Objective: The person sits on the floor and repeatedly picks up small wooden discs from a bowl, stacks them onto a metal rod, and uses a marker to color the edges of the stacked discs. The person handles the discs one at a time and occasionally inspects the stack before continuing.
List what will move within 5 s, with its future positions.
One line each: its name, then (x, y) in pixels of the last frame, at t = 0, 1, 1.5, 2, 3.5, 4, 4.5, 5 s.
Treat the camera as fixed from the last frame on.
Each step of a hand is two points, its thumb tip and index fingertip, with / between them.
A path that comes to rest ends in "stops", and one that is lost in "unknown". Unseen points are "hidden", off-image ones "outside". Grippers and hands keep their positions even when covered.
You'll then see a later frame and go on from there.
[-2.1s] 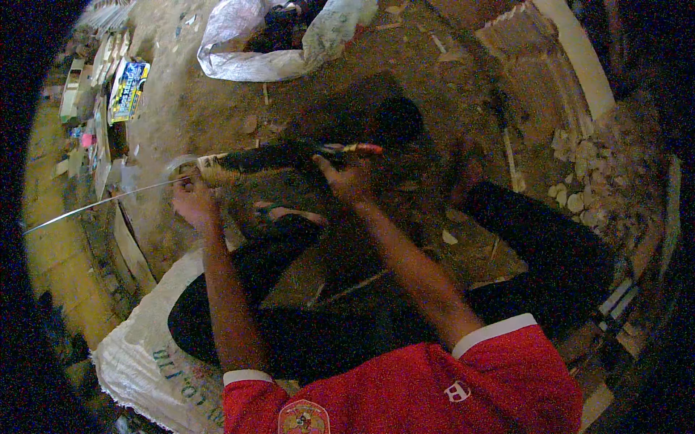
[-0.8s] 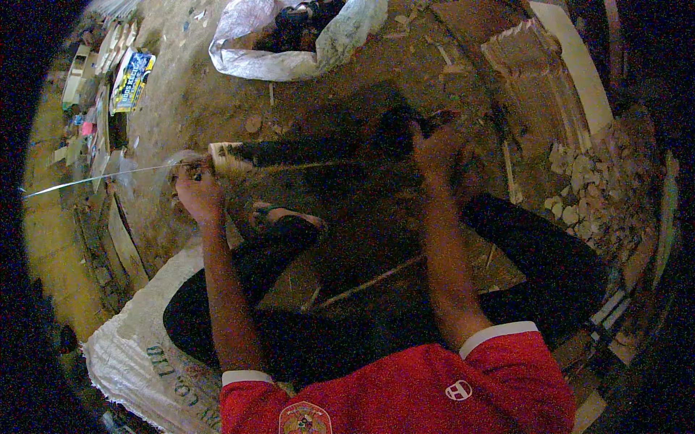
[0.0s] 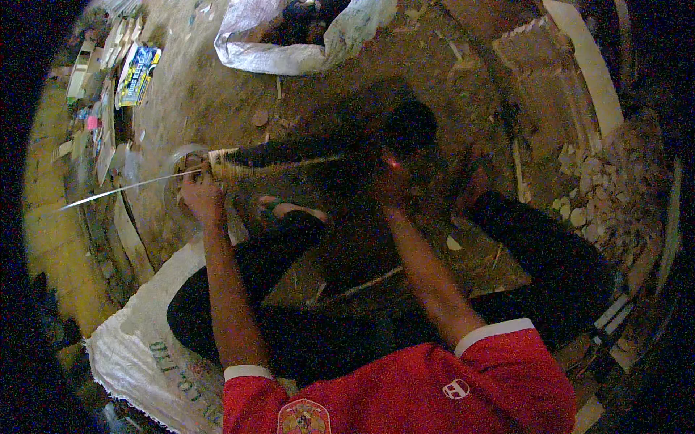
metal rod with stacked wooden discs: (258, 157) (254, 168) (253, 163) (251, 166) stops
paintbrush with red-tipped handle: (386, 156) (366, 165) hidden hidden hidden hidden (391, 170) (384, 168)
left hand: (207, 159)/(198, 165) (203, 168)/(194, 176) (202, 164)/(196, 171) (197, 171)/(190, 178) (199, 180)/(193, 190) (199, 179)/(192, 189) stops
right hand: (354, 157)/(370, 146) (340, 169)/(350, 154) unknown

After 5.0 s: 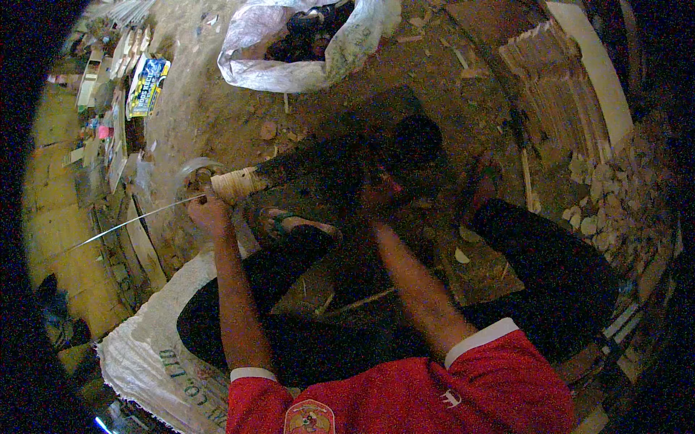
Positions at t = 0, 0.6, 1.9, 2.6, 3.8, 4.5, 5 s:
metal rod with stacked wooden discs: (258, 178) (259, 175) (258, 175) (261, 177) (266, 178) (271, 158) (273, 164)
paintbrush with red-tipped handle: (380, 175) (351, 187) (372, 159) (373, 192) (350, 180) (377, 151) (373, 167)
left hand: (206, 182)/(199, 195) (205, 181)/(200, 190) (209, 181)/(203, 192) (210, 185)/(206, 194) (214, 184)/(207, 193) (227, 170)/(224, 168) (225, 169)/(223, 170)
right hand: (346, 170)/(353, 160) (349, 174)/(355, 165) (359, 162)/(366, 157) (354, 181)/(366, 177) (328, 177)/(341, 169) (356, 155)/(369, 160) (348, 163)/(362, 163)

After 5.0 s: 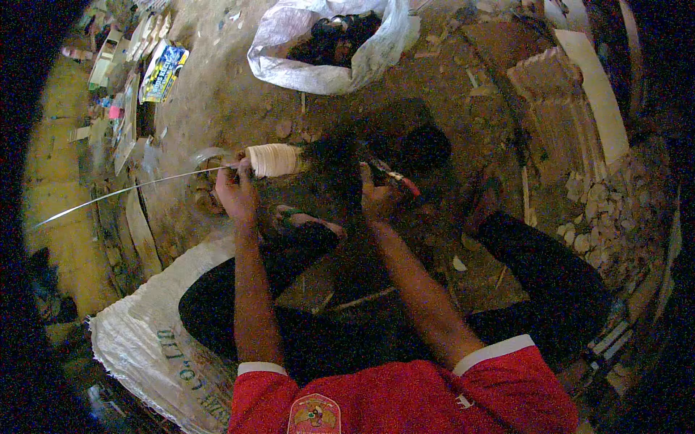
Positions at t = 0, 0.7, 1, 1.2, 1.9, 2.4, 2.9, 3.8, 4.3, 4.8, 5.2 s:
metal rod with stacked wooden discs: (293, 158) (294, 167) (298, 168) (300, 166) (310, 153) (307, 151) (312, 151) (320, 163) (303, 164) (284, 168) (288, 167)
paintbrush with red-tipped handle: (388, 171) (397, 163) (401, 152) (393, 175) (378, 163) (378, 162) (385, 150) (404, 153) (404, 171) (449, 123) (447, 130)
left hand: (244, 158)/(242, 159) (250, 158)/(248, 156) (252, 158)/(257, 147) (254, 155)/(256, 145) (266, 152)/(269, 141) (266, 144)/(272, 136) (270, 149)/(276, 138) (280, 150)/(292, 142) (265, 164)/(268, 147) (243, 165)/(238, 160) (241, 158)/(248, 156)
right hand: (364, 165)/(377, 168) (376, 162)/(395, 162) (372, 157)/(386, 151) (372, 175)/(384, 163) (367, 181)/(374, 171) (364, 180)/(368, 168) (364, 167)/(369, 154) (377, 163)/(390, 148) (385, 174)/(402, 166) (429, 126)/(446, 127) (431, 133)/(452, 134)

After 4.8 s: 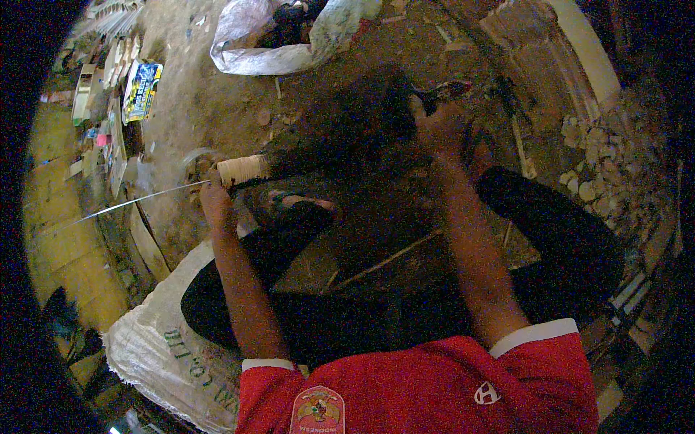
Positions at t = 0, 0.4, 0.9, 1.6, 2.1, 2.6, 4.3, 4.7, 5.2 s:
metal rod with stacked wooden discs: (265, 167) (266, 166) (266, 163) (265, 165) (265, 168) (263, 169) (259, 163) (255, 177) (256, 173)
paintbrush with red-tipped handle: (433, 94) (434, 102) (446, 109) (367, 161) (386, 161) (402, 168) (408, 166) (399, 169) (386, 153)
left hand: (223, 171)/(218, 166) (215, 166)/(224, 162) (218, 164)/(217, 160) (218, 169)/(215, 161) (215, 167)/(219, 156) (220, 169)/(220, 154) (209, 163)/(217, 159) (221, 186)/(209, 183) (218, 182)/(215, 182)
right hand: (411, 101)/(432, 99) (416, 107)/(440, 106) (417, 110)/(433, 118) (353, 177)/(358, 164) (352, 169)/(361, 155) (370, 167)/(383, 156) (388, 163)/(402, 159) (373, 179)/(387, 168) (372, 158)/(383, 147)

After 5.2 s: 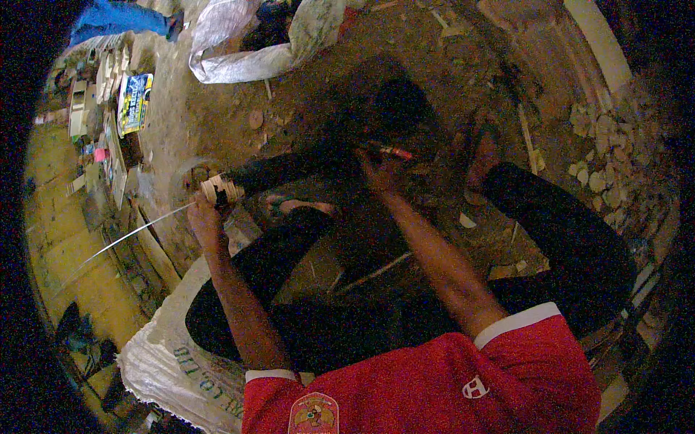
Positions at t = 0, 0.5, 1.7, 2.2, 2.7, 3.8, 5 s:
metal rod with stacked wooden discs: (250, 180) (249, 180) (250, 175) (252, 175) (258, 182) (260, 188) (265, 181)
paintbrush with red-tipped handle: (380, 149) (393, 165) (377, 156) (363, 161) (368, 130) (364, 137) (367, 123)
left hand: (213, 194)/(210, 193) (224, 197)/(207, 188) (212, 184)/(219, 182) (208, 186)/(219, 182) (209, 195)/(216, 174) (221, 213)/(228, 183) (225, 198)/(233, 174)
right hand: (365, 155)/(376, 143) (368, 164)/(378, 152) (359, 165)/(366, 154) (349, 167)/(355, 157) (350, 149)/(363, 141) (346, 155)/(350, 140) (342, 146)/(354, 126)

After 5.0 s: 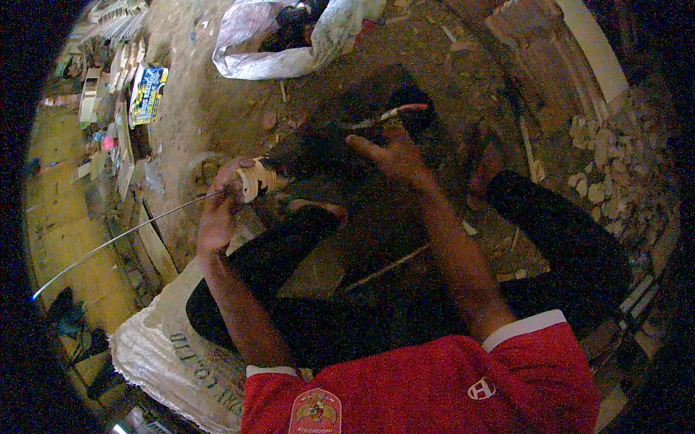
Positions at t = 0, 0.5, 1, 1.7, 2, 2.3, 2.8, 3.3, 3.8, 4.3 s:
metal rod with stacked wooden discs: (277, 171) (273, 167) (267, 166) (255, 172) (266, 170) (262, 179) (271, 175) (276, 177) (283, 180) (276, 190)
paintbrush with red-tipped handle: (375, 122) (354, 136) (341, 153) (325, 165) (337, 152) (352, 156) (350, 164) (357, 194) (404, 140) (430, 127)
left hand: (238, 186)/(247, 163) (228, 168)/(226, 158) (233, 185)/(221, 170) (236, 184)/(231, 175) (227, 179)/(223, 167) (218, 182)/(221, 174) (237, 179)/(234, 167) (239, 175)/(236, 162) (238, 175)/(221, 164) (221, 192)/(225, 192)
right hand: (351, 141)/(363, 125) (338, 157)/(343, 140) (330, 169)/(341, 155) (302, 184)/(312, 167) (320, 166)/(332, 158) (319, 158)/(336, 154) (321, 176)/(332, 170) (326, 197)/(335, 192) (370, 138)/(378, 139) (416, 135)/(443, 125)

